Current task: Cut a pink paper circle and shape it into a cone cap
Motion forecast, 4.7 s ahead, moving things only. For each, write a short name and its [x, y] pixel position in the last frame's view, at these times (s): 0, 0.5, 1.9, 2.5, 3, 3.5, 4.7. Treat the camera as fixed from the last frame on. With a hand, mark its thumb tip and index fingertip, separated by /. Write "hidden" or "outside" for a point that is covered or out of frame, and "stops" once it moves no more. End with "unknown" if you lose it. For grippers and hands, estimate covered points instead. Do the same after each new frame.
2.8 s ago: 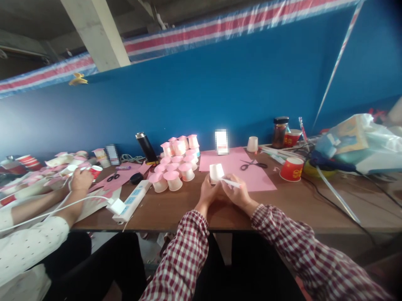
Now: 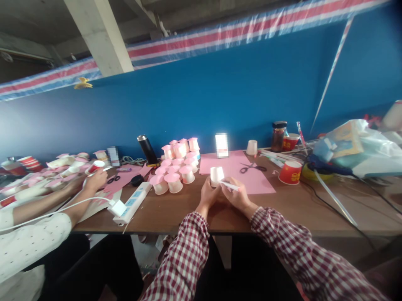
white marker with pink end: [229, 186] [230, 186] [235, 181] stops
right hand: [223, 184]/[221, 183] [223, 184]/[221, 183] [227, 180]/[226, 180] stops

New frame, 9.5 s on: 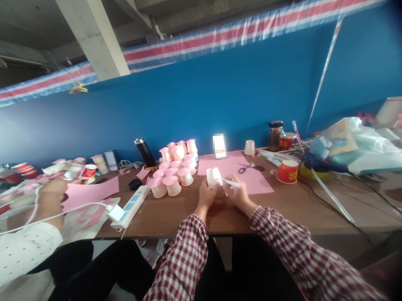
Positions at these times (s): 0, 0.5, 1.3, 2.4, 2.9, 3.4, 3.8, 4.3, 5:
white paper cup: [214, 177] [213, 177] [212, 165] [216, 167] stops
white marker with pink end: [232, 183] [232, 184] [232, 165] stops
left hand: [219, 183]/[213, 178] [218, 183]/[212, 179] [218, 169]/[212, 167] [221, 171]/[216, 169] stops
right hand: [224, 182]/[224, 183] [224, 182]/[224, 183] [225, 163]/[224, 163] [224, 166]/[224, 166] stops

